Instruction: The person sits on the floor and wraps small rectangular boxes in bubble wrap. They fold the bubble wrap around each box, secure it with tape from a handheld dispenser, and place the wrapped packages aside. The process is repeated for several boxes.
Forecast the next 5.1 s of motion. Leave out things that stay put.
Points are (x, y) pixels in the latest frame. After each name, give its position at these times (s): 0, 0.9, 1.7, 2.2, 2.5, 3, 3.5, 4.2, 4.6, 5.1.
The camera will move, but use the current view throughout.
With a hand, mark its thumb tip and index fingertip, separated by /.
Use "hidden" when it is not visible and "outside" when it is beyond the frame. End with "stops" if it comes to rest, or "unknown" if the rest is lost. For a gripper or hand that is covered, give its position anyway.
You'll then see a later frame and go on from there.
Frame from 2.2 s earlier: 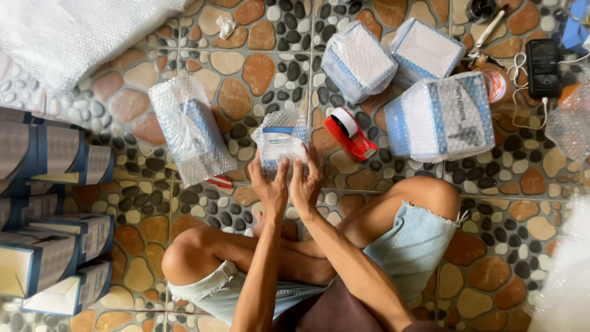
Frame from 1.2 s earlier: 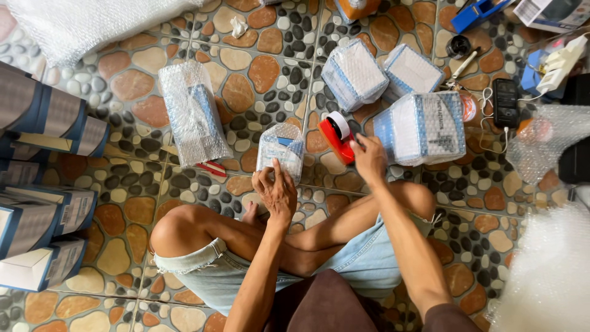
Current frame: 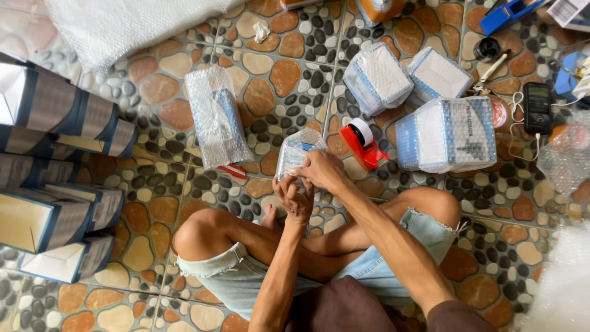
small blue and white box in bubble wrap: (301, 157) (297, 164) (303, 163) (303, 162) (303, 158) (303, 159) (291, 143) (325, 68) stops
small blue and white box in bubble wrap: (218, 117) (218, 117) (218, 117) (218, 117) (218, 117) (218, 117) (218, 117) (260, 108) (297, 157) (296, 154)
red tape dispenser: (363, 145) (363, 145) (362, 145) (346, 134) stops
left hand: (304, 179)/(299, 188) (289, 156)/(289, 145) (317, 185)/(299, 163) (317, 180)/(298, 161) (318, 178)/(299, 161) (321, 181)/(303, 159) (300, 140)/(279, 104) (277, 136)/(226, 113) (292, 172)/(276, 171) (298, 174)/(293, 167)
right hand: (292, 170)/(307, 181) (304, 157)/(301, 148) (375, 159)/(378, 150) (359, 157)/(362, 159) (350, 159)/(357, 158) (304, 151)/(327, 145) (283, 179)/(304, 146) (273, 122)/(277, 117) (306, 162)/(316, 152) (298, 185)/(298, 167)

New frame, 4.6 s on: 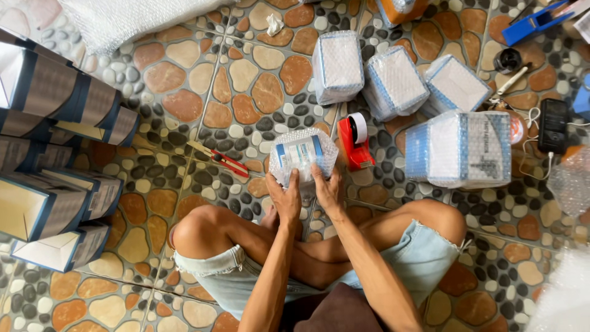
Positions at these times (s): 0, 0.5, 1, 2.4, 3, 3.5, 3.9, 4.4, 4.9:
small blue and white box in bubble wrap: (302, 158) (302, 156) (305, 156) (308, 156) (295, 144) (281, 135) (281, 143) (298, 143) (286, 165)
left hand: (295, 173)/(279, 170) (302, 176)/(297, 168) (314, 188)/(311, 166) (328, 175)/(312, 167) (309, 142)/(292, 126) (274, 127)/(262, 112) (305, 127)/(280, 120) (292, 160)/(287, 143) (299, 195)/(294, 175)
right hand: (311, 164)/(322, 154) (302, 188)/(302, 169) (298, 140)/(296, 126) (347, 172)/(352, 174) (336, 141)/(348, 139) (305, 148)/(308, 149) (309, 153)/(305, 160) (308, 163)/(308, 151) (294, 184)/(293, 176)

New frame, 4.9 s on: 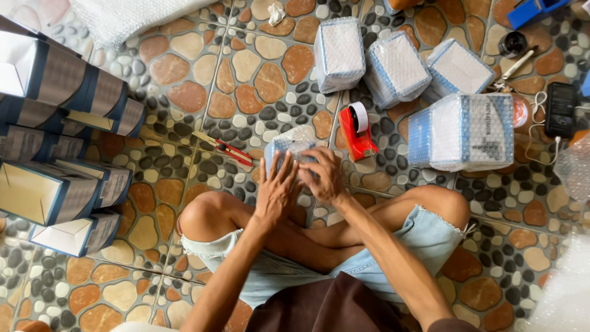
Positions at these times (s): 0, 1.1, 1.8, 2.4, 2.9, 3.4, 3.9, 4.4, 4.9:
small blue and white box in bubble wrap: (290, 152) (292, 161) (291, 161) (285, 158) (285, 161) (286, 158) (292, 157) (298, 147) (433, 49)
left hand: (304, 182)/(299, 162) (311, 176)/(295, 163) (299, 174)/(288, 160) (293, 170)/(280, 166) (291, 171)/(280, 179) (293, 175)/(284, 177) (291, 190)/(283, 138) (299, 148)/(275, 129) (300, 181)/(286, 155)
right hand: (298, 171)/(297, 163) (365, 148)/(372, 143) (308, 154)/(310, 155) (361, 147)/(367, 142) (371, 161)/(378, 166) (281, 171)/(295, 172) (288, 163)/(317, 129) (299, 179)/(318, 142) (409, 64)/(452, 34)

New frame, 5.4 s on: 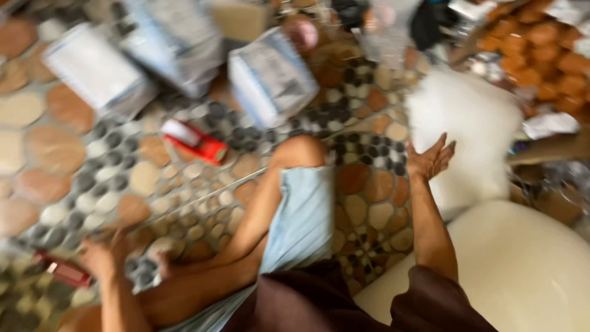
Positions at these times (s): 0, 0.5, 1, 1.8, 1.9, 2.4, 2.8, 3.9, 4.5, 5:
stack of bubble wrap sheets: (461, 134) (465, 145) (420, 142) (387, 140) (392, 142) (424, 173) outside (77, 178) (69, 186) (69, 185)
small blue box with white end flaps: outside outside outside outside outside outside outside outside outside (8, 245)
left hand: (126, 226)/(83, 238) (146, 211)/(142, 206) (361, 176)/(352, 168) (378, 177)/(342, 172) (380, 175)/(343, 173) (323, 183)/(340, 176) outside (90, 221)/(57, 238) outside (41, 285)/outside
right hand: (405, 143)/(441, 134) (435, 176)/(451, 165) (388, 180)/(397, 156) (406, 179)/(421, 177) (411, 176)/(421, 177) (451, 185)/(435, 136) unknown

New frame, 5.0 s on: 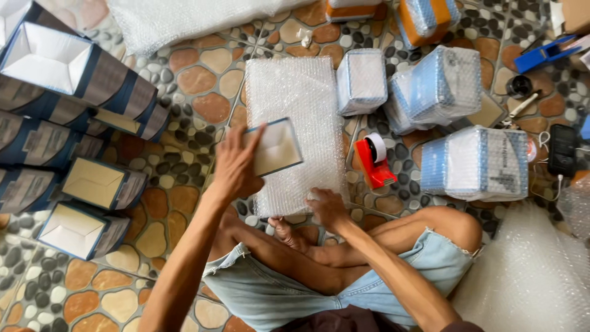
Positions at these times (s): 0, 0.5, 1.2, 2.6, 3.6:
stack of bubble wrap sheets: (295, 136) (295, 136) (296, 144) (297, 148) (301, 153)
small blue box with white end flaps: (273, 148) (297, 130) (298, 145) (300, 160) (302, 155)
left hand: (256, 180)/(258, 127) (279, 155)/(297, 112) (283, 213)/(285, 214) (307, 180)/(311, 156) (307, 169)/(312, 158)
right hand: (310, 208)/(306, 204) (312, 207)/(310, 206) (317, 211)/(317, 213) (310, 143)/(295, 123) (351, 144)/(348, 152)

